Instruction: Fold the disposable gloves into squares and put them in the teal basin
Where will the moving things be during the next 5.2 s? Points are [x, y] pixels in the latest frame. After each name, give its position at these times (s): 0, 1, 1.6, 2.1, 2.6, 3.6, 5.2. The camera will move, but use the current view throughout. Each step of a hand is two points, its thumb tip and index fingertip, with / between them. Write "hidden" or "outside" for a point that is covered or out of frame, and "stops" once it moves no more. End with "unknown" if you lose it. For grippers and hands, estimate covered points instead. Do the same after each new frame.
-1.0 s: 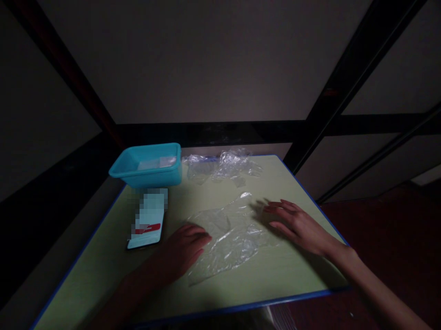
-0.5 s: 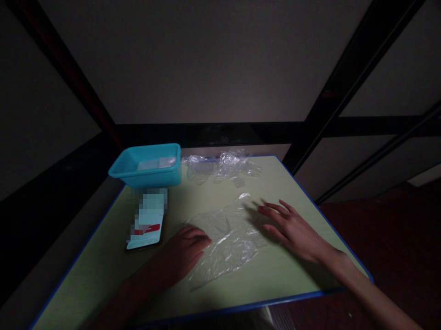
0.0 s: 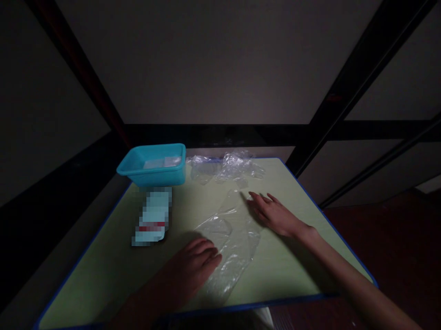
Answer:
clear disposable plastic glove: [232, 240] [231, 239] [230, 241] [230, 234] [232, 233] [230, 233] [227, 215]
left hand: [211, 267]/[224, 261] [230, 275]/[239, 267] [199, 237]/[211, 235] [189, 247]/[211, 232] [208, 246]/[216, 239] [205, 243]/[216, 241] [212, 215]/[207, 223]
right hand: [255, 210]/[245, 196] [228, 196]/[210, 190] [265, 272]/[263, 272] [264, 261]/[264, 271] [266, 270]/[263, 263] [257, 254]/[238, 237] [244, 210]/[237, 218]

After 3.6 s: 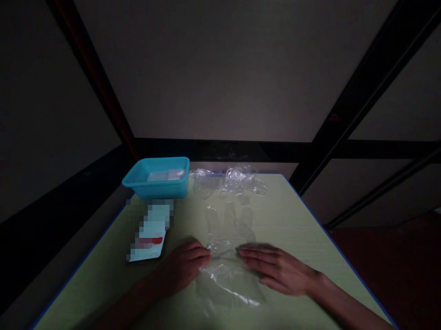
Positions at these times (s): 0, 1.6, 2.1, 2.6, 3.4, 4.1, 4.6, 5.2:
clear disposable plastic glove: [229, 255] [227, 233] [229, 228] [230, 227] [230, 226] [229, 226] [228, 227] [228, 222]
left hand: [202, 264]/[214, 262] [212, 233]/[206, 241] [212, 229]/[207, 237] unknown
right hand: [258, 281]/[237, 260] [244, 230]/[237, 238] [247, 219]/[247, 220] [256, 242]/[255, 222] [243, 256]/[235, 237] [241, 269]/[234, 237] [237, 239]/[223, 226] [215, 235]/[202, 229]

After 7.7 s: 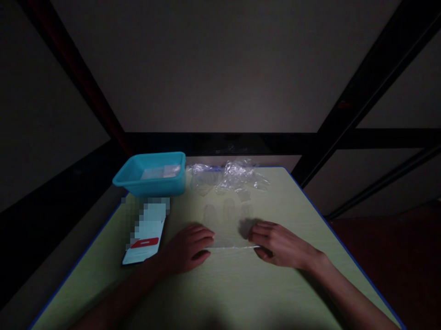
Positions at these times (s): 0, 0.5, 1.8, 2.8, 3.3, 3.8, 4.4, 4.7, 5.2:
clear disposable plastic glove: [229, 225] [229, 225] [240, 260] [229, 245] [228, 245] [229, 243] [230, 240] [232, 242] [230, 238]
left hand: [209, 250]/[215, 244] [212, 250]/[217, 242] [205, 235]/[208, 240] [209, 230]/[210, 210] [207, 241]/[216, 224] [208, 227]/[216, 216] [229, 218]/[239, 211] [216, 222]/[228, 213] [200, 245]/[212, 235]
right hand: [257, 248]/[252, 248] [254, 242]/[250, 244] [278, 231]/[276, 238] [244, 219]/[248, 221] [248, 221]/[242, 212] [251, 225]/[248, 229] [258, 262]/[261, 269] [249, 240]/[239, 221] [247, 261]/[235, 216]

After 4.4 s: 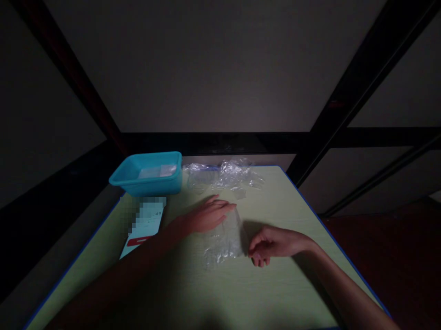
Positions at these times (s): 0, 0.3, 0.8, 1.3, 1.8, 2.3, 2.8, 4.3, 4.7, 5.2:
clear disposable plastic glove: [225, 237] [226, 238] [224, 235] [224, 234] [225, 234] [225, 235] [224, 234] [224, 227] stops
left hand: [224, 215]/[234, 209] [211, 220]/[222, 211] [196, 242]/[207, 232] [193, 242]/[203, 234] [191, 248]/[199, 240] [186, 249]/[189, 247] [201, 246]/[208, 247] [223, 256]/[233, 255] [223, 257]/[233, 256] [217, 266]/[230, 244]
right hand: [251, 257]/[254, 264] [242, 236]/[234, 218] [241, 257]/[230, 214] [241, 257]/[231, 214] [241, 256]/[232, 214] [241, 257]/[232, 214] [252, 257]/[252, 260] [255, 251]/[250, 256] [244, 246]/[241, 247] [240, 247]/[229, 239]

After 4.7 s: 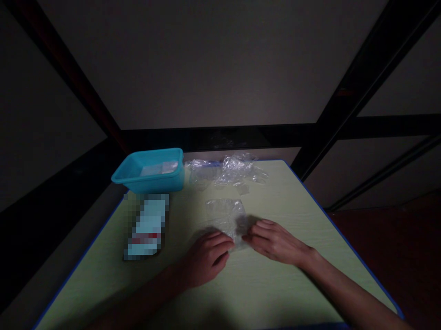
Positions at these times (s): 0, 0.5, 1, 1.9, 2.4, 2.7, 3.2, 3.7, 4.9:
clear disposable plastic glove: [227, 224] [227, 223] [227, 220] [227, 215] stops
left hand: [227, 253]/[237, 251] [221, 261]/[234, 240] [214, 245]/[222, 236] [217, 220]/[214, 227] [220, 219]/[215, 221] [220, 215]/[214, 218] [219, 208]/[218, 209] [211, 211]/[209, 210] [199, 225]/[211, 216]
right hand: [249, 242]/[245, 242] [245, 243]/[233, 235] [245, 244]/[234, 236] [239, 207]/[246, 219] [243, 210]/[249, 213] [245, 207]/[248, 212] [249, 207]/[246, 212] [249, 208]/[246, 211] [249, 210]/[245, 207]

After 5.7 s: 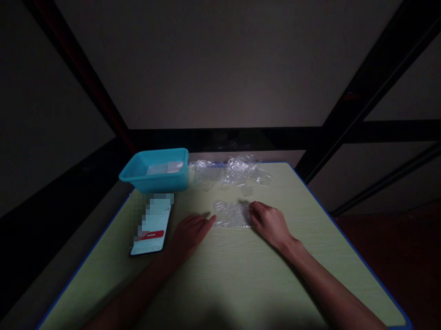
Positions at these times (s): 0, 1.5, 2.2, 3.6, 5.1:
left hand: [202, 225]/[217, 218] [239, 219]/[240, 204] [241, 221]/[237, 204] [225, 220]/[229, 203] [240, 232]/[245, 227]
right hand: [253, 213]/[249, 212] [235, 230]/[237, 207] [238, 230]/[236, 208] [249, 234]/[243, 210] [249, 223]/[245, 223]

